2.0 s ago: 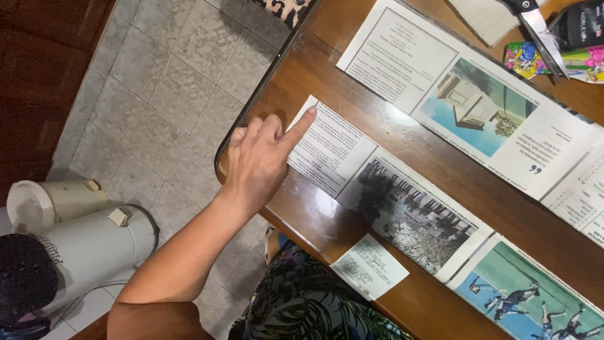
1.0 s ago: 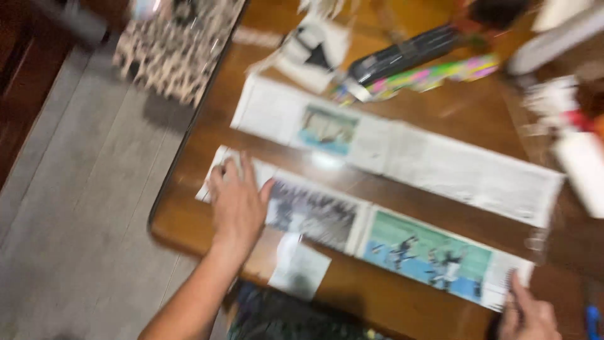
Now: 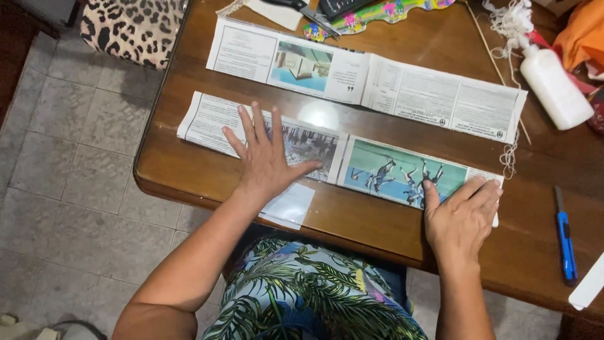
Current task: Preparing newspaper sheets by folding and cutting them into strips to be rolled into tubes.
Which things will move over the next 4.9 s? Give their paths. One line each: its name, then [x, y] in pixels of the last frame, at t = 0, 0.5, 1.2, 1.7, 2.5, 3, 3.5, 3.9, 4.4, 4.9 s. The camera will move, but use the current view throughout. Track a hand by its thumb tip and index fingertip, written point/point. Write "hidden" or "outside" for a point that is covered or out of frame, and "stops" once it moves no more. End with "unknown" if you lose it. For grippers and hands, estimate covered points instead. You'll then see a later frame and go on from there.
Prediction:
newspaper strip with sports photo: [341, 160] [343, 157] [341, 156] [341, 156] [343, 157] [342, 158] [312, 142] [334, 162] stops
left hand: [320, 164]/[275, 108] [310, 168]/[338, 143] [341, 180]/[340, 141] [334, 180]/[338, 140] [317, 179]/[329, 146] [284, 171]/[292, 134] [243, 160]/[251, 127] [259, 173]/[270, 144] [228, 164]/[235, 134] [196, 155]/[200, 131]
right hand: [427, 187]/[481, 174] [427, 182]/[470, 162] [347, 174]/[349, 149] [339, 184]/[350, 143] [383, 194]/[390, 156] [461, 215]/[480, 180] [466, 210]/[484, 184] [307, 193]/[303, 158] stops

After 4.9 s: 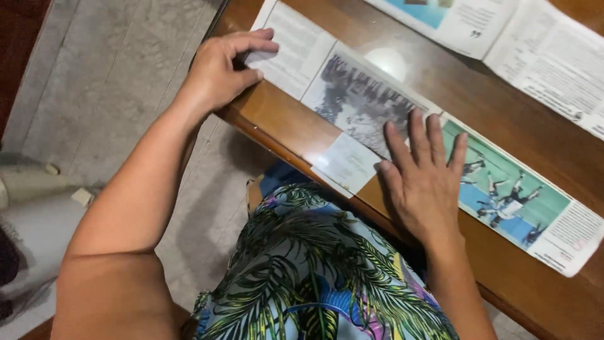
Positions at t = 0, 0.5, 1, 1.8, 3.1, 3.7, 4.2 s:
newspaper strip with sports photo: [427, 144] [423, 142] [426, 144] [426, 143] [420, 139] [415, 135] [415, 135]
left hand: [260, 76]/[275, 46] [220, 49]/[230, 30] [319, 116]/[315, 105] [302, 107]/[306, 93] [252, 67]/[253, 49] [214, 35]/[217, 18] [595, 234]/outside
right hand: [382, 163]/[389, 122] [382, 163]/[389, 122] [394, 162]/[394, 126] [481, 214]/[516, 170] [597, 291]/outside [603, 293]/outside [589, 291]/outside

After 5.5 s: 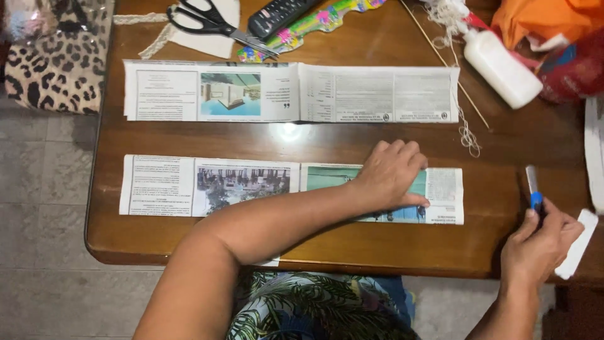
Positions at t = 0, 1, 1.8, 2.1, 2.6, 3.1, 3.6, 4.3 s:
blue utility knife: [537, 205] [504, 206] [499, 230] [493, 230] [487, 232] [487, 235] [461, 236] [396, 231]
left hand: [425, 207]/[420, 165] [444, 209]/[441, 174] [448, 209]/[439, 176] [445, 209]/[468, 175] [442, 223]/[470, 206] [444, 218]/[469, 207] [441, 214]/[466, 208] [429, 209]/[449, 203]
right hand: [535, 214]/[544, 198] [512, 212]/[513, 194] [503, 232]/[505, 219] [498, 235]/[498, 219] [490, 236]/[495, 220] [496, 235]/[495, 225] [468, 235]/[468, 227] [399, 228]/[397, 224]

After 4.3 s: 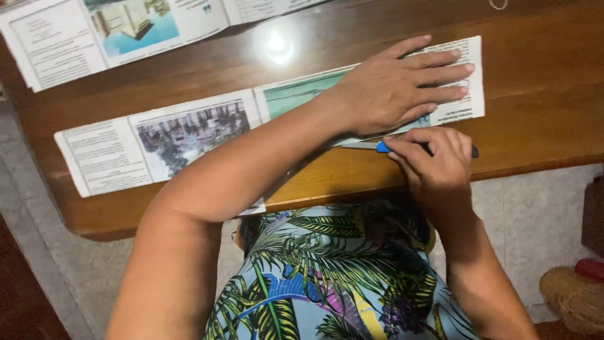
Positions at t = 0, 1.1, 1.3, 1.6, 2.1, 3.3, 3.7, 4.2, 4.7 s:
newspaper strip with sports photo: [263, 111] [279, 120] [280, 120] [289, 120] [312, 119] [283, 126] stops
blue utility knife: [396, 147] [373, 143] [371, 142] [335, 152] [279, 168] [189, 192] [139, 205] [187, 201] [310, 175]
left hand: [436, 107]/[465, 92] [282, 139]/[307, 116] [286, 139]/[310, 115] [294, 139]/[316, 117] [314, 137]/[341, 115] [206, 161]/[229, 148] [202, 161]/[231, 148] [199, 170]/[173, 119] [201, 173]/[179, 131]
right hand: [392, 146]/[388, 140] [375, 145]/[374, 138] [375, 144]/[375, 139] [339, 150]/[338, 147] [283, 166]/[282, 163] [200, 189]/[195, 183] [146, 205]/[143, 202] [195, 208]/[185, 199] [320, 178]/[318, 166]

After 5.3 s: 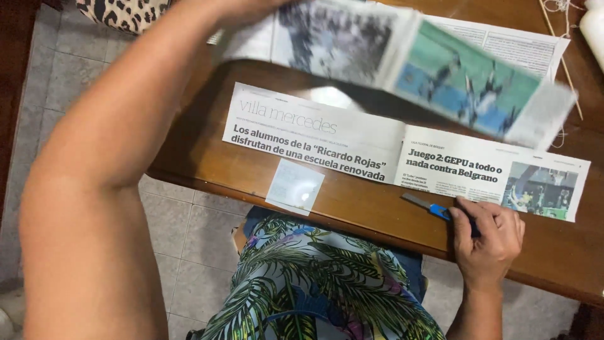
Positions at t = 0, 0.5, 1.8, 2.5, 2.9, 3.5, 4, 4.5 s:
newspaper strip with sports photo: [401, 51] [361, 36] [361, 36] [361, 36] [361, 36] [361, 36] hidden hidden
newspaper strip with bold headlines: [400, 154] [400, 154] [402, 125] [511, 200] [518, 204] [428, 143] [370, 37] [381, 35]
blue utility knife: [444, 212] [445, 216] [462, 221] stops
right hand: [455, 206]/[462, 201] [455, 205]/[462, 200] [468, 220]/[513, 215] unknown

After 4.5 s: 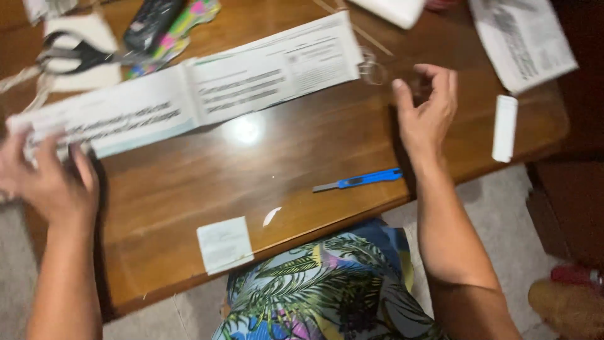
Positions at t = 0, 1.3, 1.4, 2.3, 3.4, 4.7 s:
newspaper strip with bold headlines: [195, 93] [161, 100] stops
folded newspaper sheets: [524, 40] [439, 81] [434, 83] [345, 135] [350, 144] [359, 145]
left hand: [71, 141]/[58, 136] [405, 203]/[424, 146] [408, 165]/[414, 102] [399, 132]/[421, 144] [392, 160]/[401, 147] [401, 160]/[391, 160]

